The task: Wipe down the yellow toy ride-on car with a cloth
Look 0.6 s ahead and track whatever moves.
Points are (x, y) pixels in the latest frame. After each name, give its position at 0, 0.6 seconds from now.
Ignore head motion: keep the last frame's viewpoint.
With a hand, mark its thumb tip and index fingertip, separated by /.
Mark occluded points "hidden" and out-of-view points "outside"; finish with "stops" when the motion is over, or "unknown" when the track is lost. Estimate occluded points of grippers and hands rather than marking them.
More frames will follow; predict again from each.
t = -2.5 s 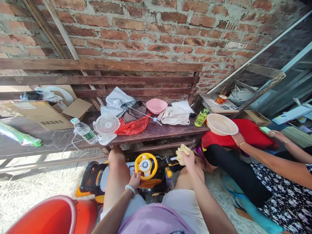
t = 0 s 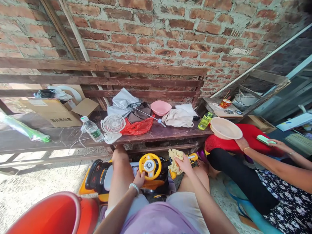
pale yellow cloth: (175, 160) (186, 162)
right hand: (174, 157)/(175, 154) (190, 163)/(187, 155)

